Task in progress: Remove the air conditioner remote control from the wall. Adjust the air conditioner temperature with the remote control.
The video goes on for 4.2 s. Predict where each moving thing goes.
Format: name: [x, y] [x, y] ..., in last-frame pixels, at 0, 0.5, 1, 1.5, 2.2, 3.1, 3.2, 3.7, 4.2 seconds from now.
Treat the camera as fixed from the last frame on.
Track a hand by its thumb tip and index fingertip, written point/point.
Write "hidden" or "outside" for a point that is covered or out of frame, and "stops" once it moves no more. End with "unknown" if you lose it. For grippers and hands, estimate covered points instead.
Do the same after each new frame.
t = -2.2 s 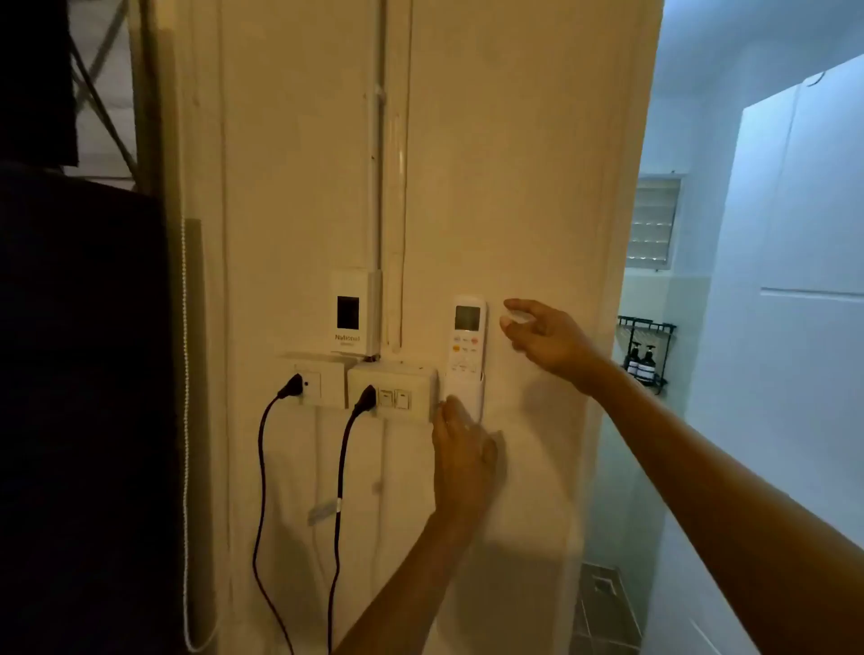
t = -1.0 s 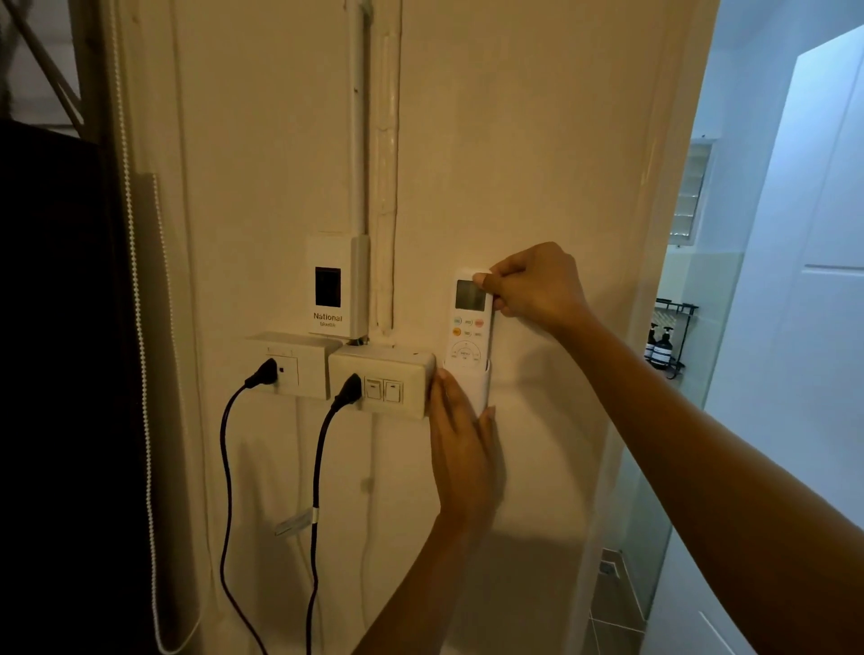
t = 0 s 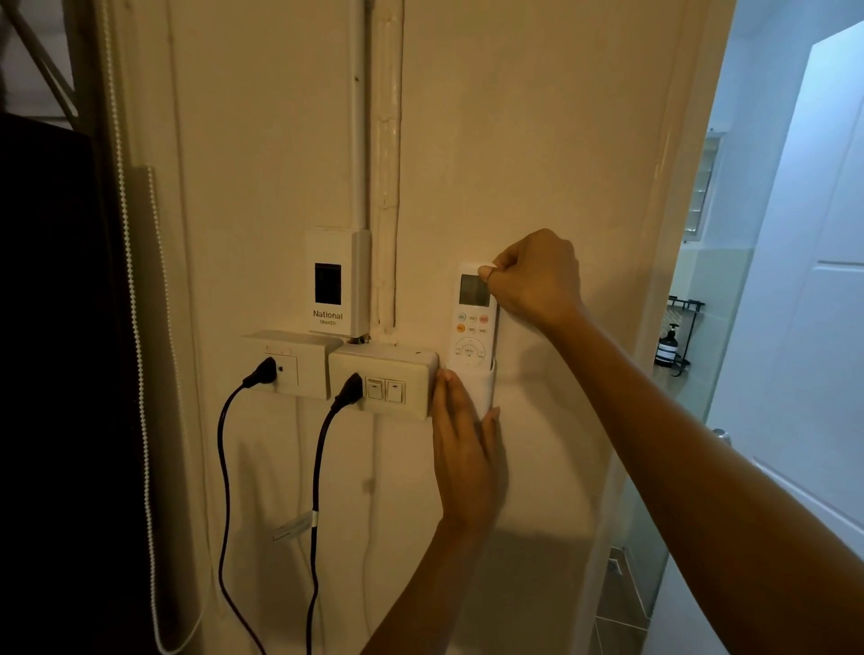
white AUX remote control: [473, 335] [474, 314] [492, 278] [520, 349] [491, 406] hidden hidden hidden hidden
left hand: [495, 411]/[451, 373] [497, 412]/[450, 373] [499, 411]/[449, 371] [475, 398]/[455, 362] [473, 404]/[492, 402] unknown
right hand: [489, 271]/[496, 286] [489, 246]/[499, 256] [516, 194]/[520, 218] [528, 273]/[537, 283] [493, 308]/[491, 314] unknown

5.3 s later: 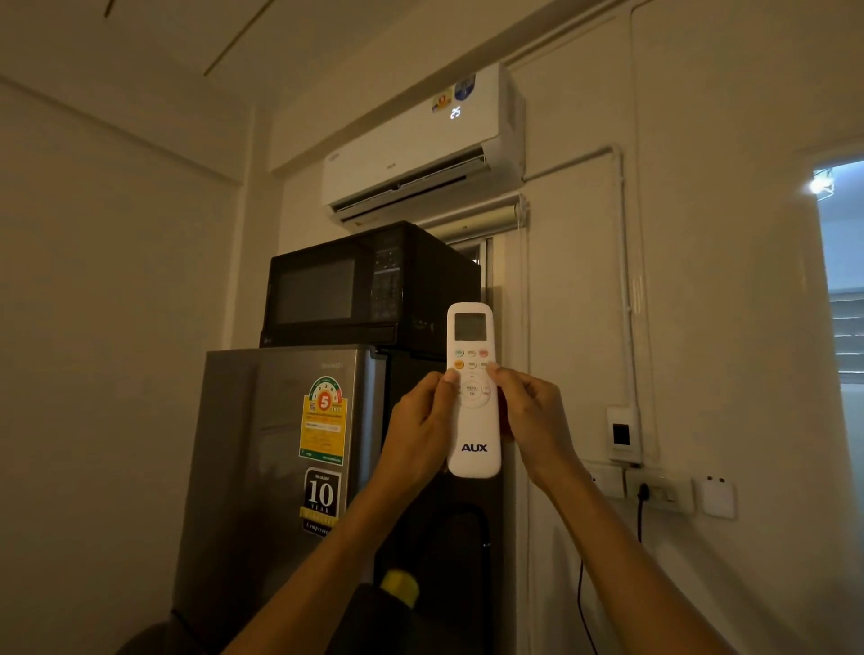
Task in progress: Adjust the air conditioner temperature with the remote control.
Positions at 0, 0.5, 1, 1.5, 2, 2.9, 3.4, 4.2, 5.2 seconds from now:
white AUX remote control: [473, 386] [482, 372] [500, 353] [506, 344] [507, 338] [504, 339] [501, 343] stops
left hand: [453, 375]/[467, 382] [462, 361]/[476, 368] [480, 341]/[495, 352] [487, 330]/[506, 338] [487, 326]/[508, 329] [483, 327]/[504, 330] [482, 330]/[502, 334] stops
right hand: [491, 368]/[481, 368] [490, 349]/[487, 355] [510, 327]/[507, 330] [517, 314]/[512, 316] [519, 310]/[516, 316] [514, 312]/[509, 318] [514, 317]/[507, 321] [508, 313]/[503, 321] [506, 318]/[502, 323]

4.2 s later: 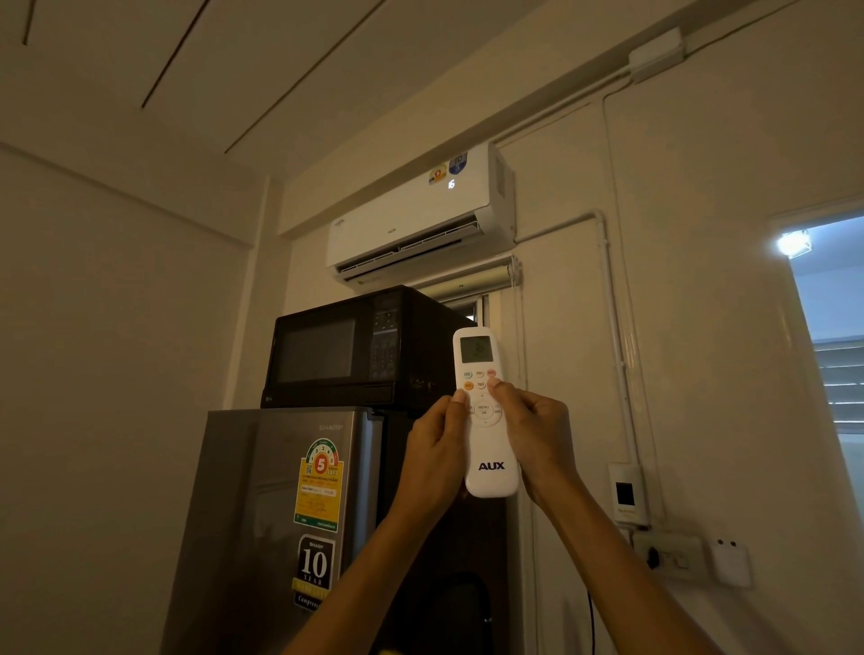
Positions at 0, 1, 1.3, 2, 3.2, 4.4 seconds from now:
white AUX remote control: [483, 408] [483, 410] [483, 410] [482, 411] [482, 413] [471, 448]
left hand: [464, 396]/[482, 400] [464, 400]/[482, 402] [463, 400]/[482, 403] [463, 401]/[481, 403] [463, 401]/[480, 405] [451, 438]/[469, 443]
right hand: [492, 382]/[489, 389] [491, 386]/[487, 391] [492, 386]/[487, 389] [490, 386]/[487, 390] [490, 387]/[486, 390] [479, 424]/[475, 429]

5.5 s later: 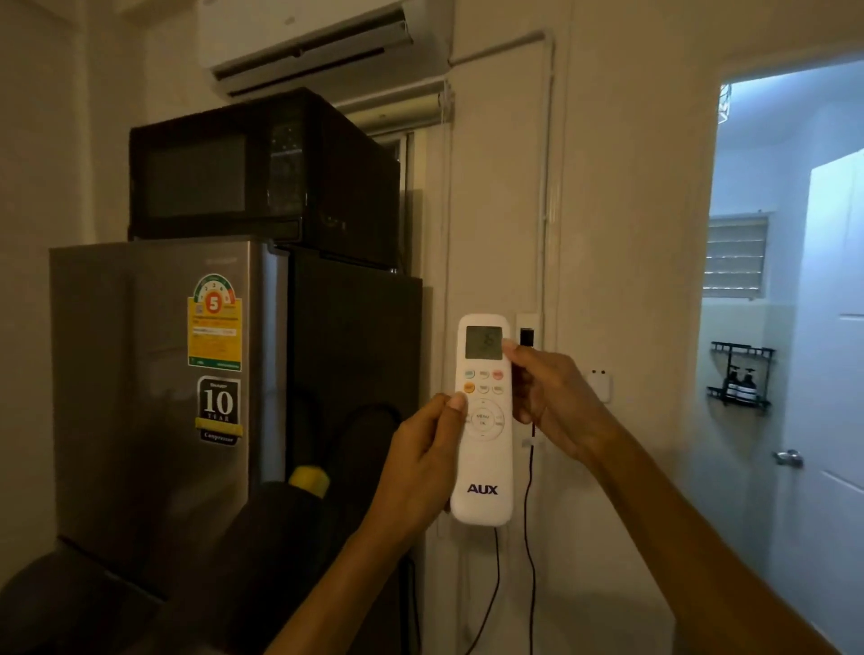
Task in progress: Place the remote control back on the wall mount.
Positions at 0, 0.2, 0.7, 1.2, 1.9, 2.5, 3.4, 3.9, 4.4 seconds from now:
white AUX remote control: [482, 417] [543, 425] [635, 418] [636, 395] [624, 373] [621, 347] [605, 348] [603, 352] [602, 360]
left hand: [464, 405]/[484, 406] [527, 409]/[545, 414] [627, 405]/[636, 411] [627, 385]/[631, 393] [600, 380]/[608, 385] [618, 391]/[586, 371] stops
right hand: [505, 343]/[480, 352] [564, 357]/[535, 362] [642, 354]/[624, 369] [638, 340]/[636, 356] [628, 334]/[629, 345] [627, 310]/[630, 319] [612, 312]/[611, 319] [605, 317]/[610, 325] [602, 326]/[611, 336]

